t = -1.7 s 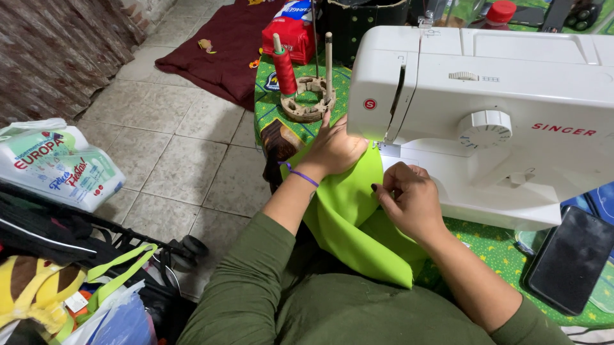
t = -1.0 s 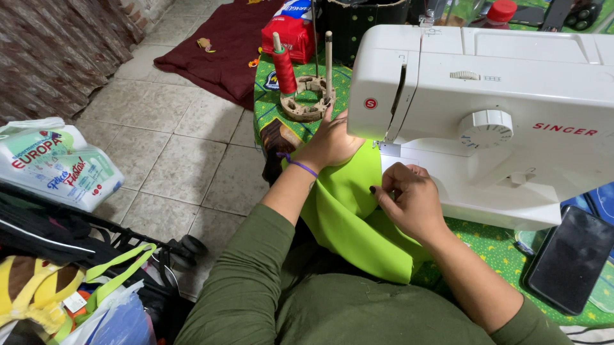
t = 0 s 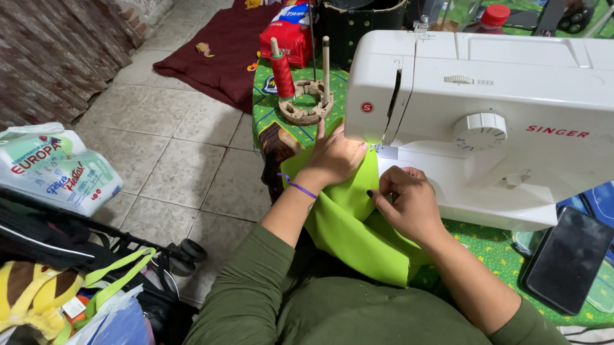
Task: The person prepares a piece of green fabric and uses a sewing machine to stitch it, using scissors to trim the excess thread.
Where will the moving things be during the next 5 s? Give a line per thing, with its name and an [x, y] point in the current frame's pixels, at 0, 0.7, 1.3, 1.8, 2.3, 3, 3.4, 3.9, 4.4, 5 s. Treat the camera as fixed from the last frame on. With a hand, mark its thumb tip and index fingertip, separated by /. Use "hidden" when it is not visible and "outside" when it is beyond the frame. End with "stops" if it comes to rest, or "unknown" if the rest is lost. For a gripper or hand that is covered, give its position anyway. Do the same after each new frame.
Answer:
left hand: [364, 146]/[367, 139] [366, 142]/[371, 129] [364, 135]/[374, 121] [364, 135]/[371, 126] [363, 147]/[365, 144] [363, 143]/[367, 131] [360, 139]/[366, 126] [363, 133]/[371, 121] [367, 146]/[368, 145] [361, 143]/[364, 135]

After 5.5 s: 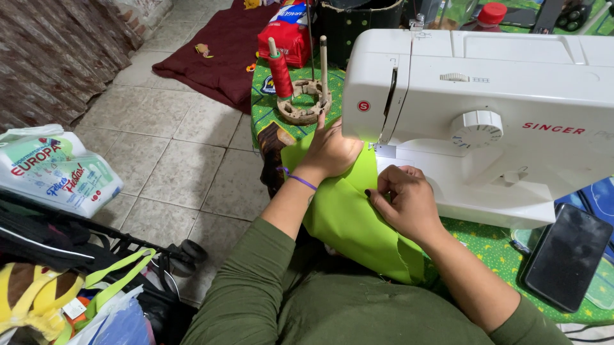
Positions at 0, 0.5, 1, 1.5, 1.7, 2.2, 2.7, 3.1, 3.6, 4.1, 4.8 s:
lime green fabric: [348, 207] [349, 207] [347, 208] [347, 208] [347, 208] [353, 206] [357, 200] [354, 200] [356, 208] [339, 191] [339, 191]
metal scissors: hidden hidden hidden hidden hidden hidden [444, 242] [440, 252] [500, 256] [437, 269] [408, 242]
left hand: [358, 142]/[363, 128] [359, 138]/[366, 124] [362, 144]/[365, 131] [362, 143]/[365, 131] [362, 144]/[364, 129] [363, 144]/[363, 138] [359, 141]/[360, 138] [360, 142]/[362, 134] [368, 166]/[364, 156] [437, 281]/[415, 275] [403, 239]/[409, 234]
right hand: [368, 191]/[383, 194] [368, 193]/[382, 194] [368, 193]/[383, 194] [367, 194]/[383, 195] [367, 193]/[382, 196] [395, 196]/[404, 193] [450, 256]/[449, 238] [443, 266]/[450, 264] [517, 253]/[512, 249] [458, 264]/[449, 261] [427, 287]/[405, 262]

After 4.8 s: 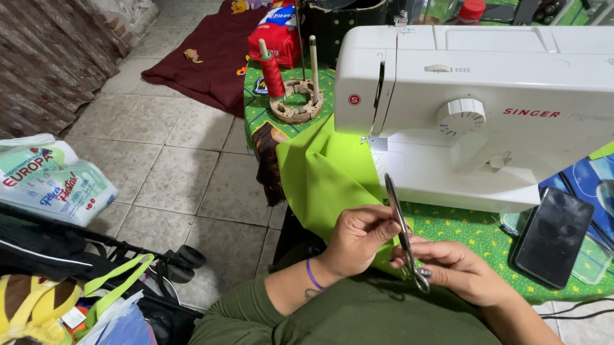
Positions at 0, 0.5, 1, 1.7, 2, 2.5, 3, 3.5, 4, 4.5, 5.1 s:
lime green fabric: [333, 184] [333, 184] [333, 184] [341, 194] [341, 194] [339, 193] stops
metal scissors: [404, 233] [399, 228] [407, 234] [410, 240] [404, 234] [399, 224] [390, 210] [387, 208] [390, 209] [384, 194] [397, 201]
left hand: [400, 230]/[405, 225] [397, 216]/[408, 220] [388, 205]/[391, 196] [363, 182]/[374, 183] stops
right hand: [425, 276]/[402, 252] [418, 270]/[400, 256] [409, 282]/[409, 268] [403, 279]/[417, 276] [398, 270]/[409, 271] [400, 253]/[405, 268] [380, 235]/[390, 254] [375, 232]/[392, 250] [383, 231]/[392, 252] [374, 214]/[387, 233] [388, 220]/[395, 238]

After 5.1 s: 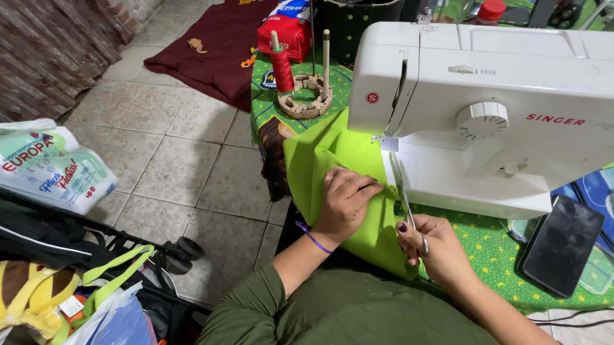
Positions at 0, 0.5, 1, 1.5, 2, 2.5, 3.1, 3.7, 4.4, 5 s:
metal scissors: [406, 204] [397, 192] [396, 190] [416, 203] [462, 240] [445, 247] [447, 245] [421, 241] [418, 239] [407, 233]
left hand: [375, 183]/[382, 188] [376, 184]/[383, 188] [375, 184]/[382, 188] [373, 184]/[382, 188] [374, 220]/[373, 219] [377, 212]/[378, 198] [372, 190]/[384, 181] [386, 195]/[382, 191] [374, 205]/[388, 204] [377, 209]/[393, 207]
right hand: [396, 223]/[402, 241] [388, 208]/[397, 229] [384, 210]/[401, 231] [405, 227]/[413, 243] [451, 278]/[453, 280] [442, 290]/[451, 286] [443, 287]/[449, 282] [428, 281]/[433, 285] [417, 273]/[424, 280] [401, 265]/[412, 274]

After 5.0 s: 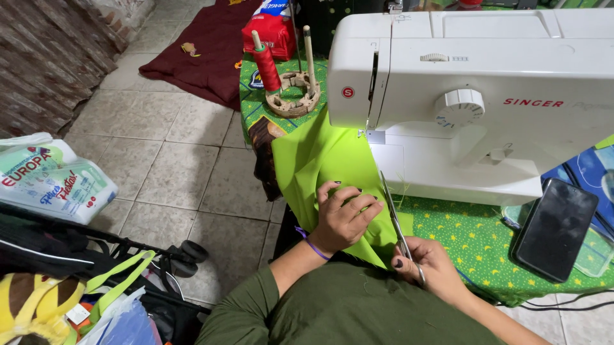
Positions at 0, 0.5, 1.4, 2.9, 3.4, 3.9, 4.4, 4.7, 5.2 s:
metal scissors: [398, 228] [394, 226] [392, 218] [402, 237] [401, 233] [412, 230] [439, 254] [425, 242] hidden
left hand: [365, 207]/[380, 204] [365, 207]/[379, 205] [360, 206]/[377, 203] [366, 201]/[380, 198] [366, 202]/[381, 198] [364, 201]/[380, 199] [361, 208]/[371, 198] [363, 212]/[361, 201] [362, 166]/[363, 163]
right hand: [392, 261]/[405, 269] [386, 257]/[401, 268] [385, 248]/[401, 264] [396, 280]/[408, 285] [392, 274]/[411, 282] [400, 270]/[418, 276] [469, 282]/[461, 261] [447, 254]/[437, 241] [380, 194]/[368, 192]

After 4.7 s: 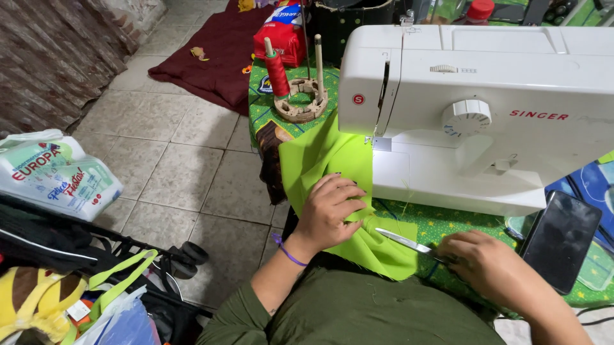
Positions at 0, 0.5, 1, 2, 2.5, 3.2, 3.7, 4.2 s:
left hand: [366, 218]/[365, 207] [366, 173]/[368, 170] [375, 154]/[369, 135] [368, 152]/[368, 134] [368, 152]/[368, 134] [366, 152]/[366, 131] [365, 151]/[365, 131] [365, 158]/[369, 137]
right hand: [448, 263]/[439, 250] [383, 200]/[371, 198] [375, 205]/[362, 205] [376, 214]/[364, 206] [377, 214]/[365, 204] [378, 209]/[366, 203] stops

